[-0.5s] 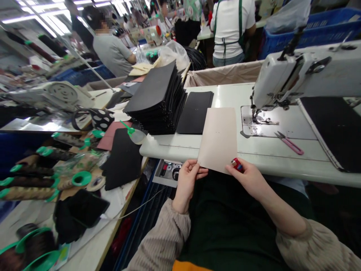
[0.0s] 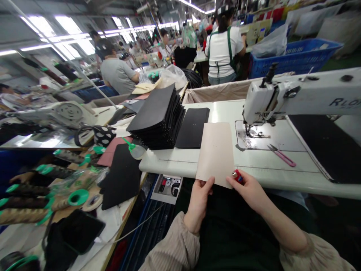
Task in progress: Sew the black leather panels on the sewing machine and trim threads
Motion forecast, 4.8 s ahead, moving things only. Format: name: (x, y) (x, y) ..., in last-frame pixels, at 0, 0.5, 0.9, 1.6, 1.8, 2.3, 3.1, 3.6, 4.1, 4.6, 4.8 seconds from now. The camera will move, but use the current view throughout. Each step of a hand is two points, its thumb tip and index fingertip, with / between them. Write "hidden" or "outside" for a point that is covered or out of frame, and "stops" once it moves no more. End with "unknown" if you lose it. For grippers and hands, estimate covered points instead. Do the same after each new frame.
black leather panel with beige back: (216, 153) (210, 135) (128, 14) (151, 108) stops
red lighter: (238, 177) (271, 183) (272, 186) (174, 186) (163, 186) hidden hidden hidden hidden hidden hidden
pink thread snips: (282, 156) (282, 156) (282, 156) (282, 156) (282, 156) (281, 154) (279, 150) (339, 167) (343, 184) (331, 221) (256, 222)
black leather panel with beige back: (330, 147) (330, 147) (330, 147) (330, 147) (330, 147) (330, 147) (330, 147) (330, 147) (332, 148) (294, 155) (245, 171)
left hand: (213, 177)/(210, 175) (205, 125)/(204, 121) outside (130, 165)/(132, 153) (152, 192)/(149, 181) (175, 171)/(173, 160) (176, 170)/(175, 159) (177, 168)/(174, 158) (178, 168)/(175, 158) (204, 165)/(200, 154) (248, 168)/(255, 153)
right hand: (229, 177)/(233, 183) (257, 183)/(261, 190) (259, 186)/(262, 193) (174, 188)/(174, 188) (165, 190)/(166, 188) (268, 134)/(269, 137) (285, 148)/(289, 148) (337, 168)/(344, 173) (352, 185)/(336, 166) (335, 207)/(308, 190) (263, 213)/(251, 206)

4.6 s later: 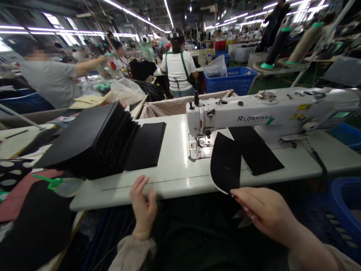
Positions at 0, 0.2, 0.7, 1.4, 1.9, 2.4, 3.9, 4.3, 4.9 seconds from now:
pink thread snips: (246, 215) (198, 238) (198, 157) (204, 159) stops
black leather panel with beige back: (226, 163) (193, 185) (179, 189) (191, 181) (191, 181) (191, 180) (188, 162) (188, 152) (185, 141)
left hand: (151, 190)/(147, 178) (193, 182)/(197, 167) (189, 180)/(187, 161) (199, 169)/(198, 150) (199, 168)/(198, 149) (198, 168)/(198, 149) (195, 161)/(198, 152) stops
right hand: (245, 204)/(229, 194) (200, 227)/(192, 223) (201, 155)/(194, 149) (206, 157)/(199, 150) stops

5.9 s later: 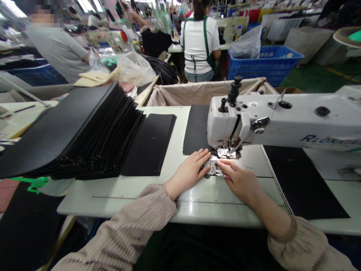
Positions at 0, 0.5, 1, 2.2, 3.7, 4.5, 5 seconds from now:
pink thread snips: (222, 174) (222, 174) (223, 173) (293, 216) (275, 234) (311, 211) (311, 217)
black leather panel with beige back: (197, 131) (197, 131) (198, 131) (206, 198) (210, 197) (228, 249) (151, 183)
left hand: (210, 168)/(212, 154) (210, 168)/(212, 153) (208, 162)/(207, 147) (209, 233)/(224, 211) (192, 230)/(196, 211) (155, 228)/(152, 214) unknown
right hand: (226, 174)/(217, 163) (226, 174)/(217, 162) (225, 173)/(218, 162) (291, 227)/(281, 214) (269, 236)/(266, 220) (289, 213)/(281, 203) unknown

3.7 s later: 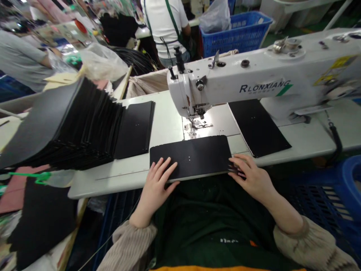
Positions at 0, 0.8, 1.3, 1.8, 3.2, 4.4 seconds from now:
pink thread snips: (237, 170) (254, 145) (259, 152) (263, 157) (197, 140) (194, 139)
black leather panel with beige back: (190, 159) (201, 181) (139, 147) (38, 119) (45, 119) (45, 119)
black leather panel with beige back: (258, 127) (258, 127) (258, 127) (259, 131) (174, 162) (176, 164)
left hand: (178, 183)/(178, 169) (139, 175)/(138, 171) outside (47, 134)/(55, 121) (185, 151)/(187, 139) (186, 151)/(187, 137)
right hand: (232, 172)/(232, 164) (240, 151)/(239, 148) unknown

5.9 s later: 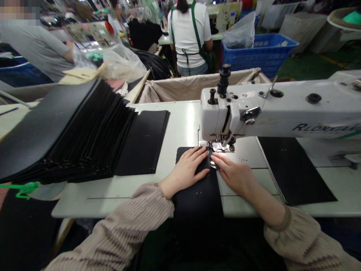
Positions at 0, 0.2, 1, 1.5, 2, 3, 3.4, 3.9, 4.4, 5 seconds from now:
black leather panel with beige back: (197, 193) (198, 193) (197, 191) (197, 186) (196, 169) (192, 140) (192, 133) (191, 127) stops
left hand: (209, 171)/(211, 153) (209, 171)/(211, 153) (208, 169)/(211, 152) (207, 168)/(210, 155) (206, 167)/(210, 154) (204, 164)/(210, 154) (204, 164)/(209, 153) (204, 162)/(208, 149) (204, 162)/(208, 148) (206, 161)/(203, 141)

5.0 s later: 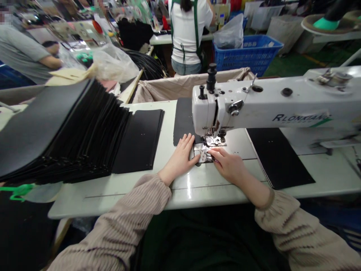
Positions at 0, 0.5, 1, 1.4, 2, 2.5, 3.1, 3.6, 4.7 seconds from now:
pink thread snips: (210, 157) (225, 160) (264, 190) (263, 206) (252, 201) (257, 201) (281, 190) hidden (211, 171)
black leather panel with beige back: (184, 123) (170, 192) (196, 185) (198, 184) (199, 186) (199, 185) (211, 225) hidden (25, 129)
black leather panel with beige back: (279, 157) (279, 157) (279, 157) (279, 157) (279, 157) (279, 157) (279, 157) hidden (181, 197)
left hand: (200, 156)/(197, 137) (186, 202)/(181, 175) (212, 207)/(217, 186) (247, 203)/(246, 200) (246, 204)/(245, 204) (158, 215)/(167, 203) (142, 212)/(146, 192) unknown
right hand: (216, 160)/(209, 151) (223, 161)/(218, 153) (259, 194)/(255, 187) (260, 211)/(260, 207) (255, 205)/(257, 211) (252, 201)/(246, 193) (268, 191)/(261, 185) unknown

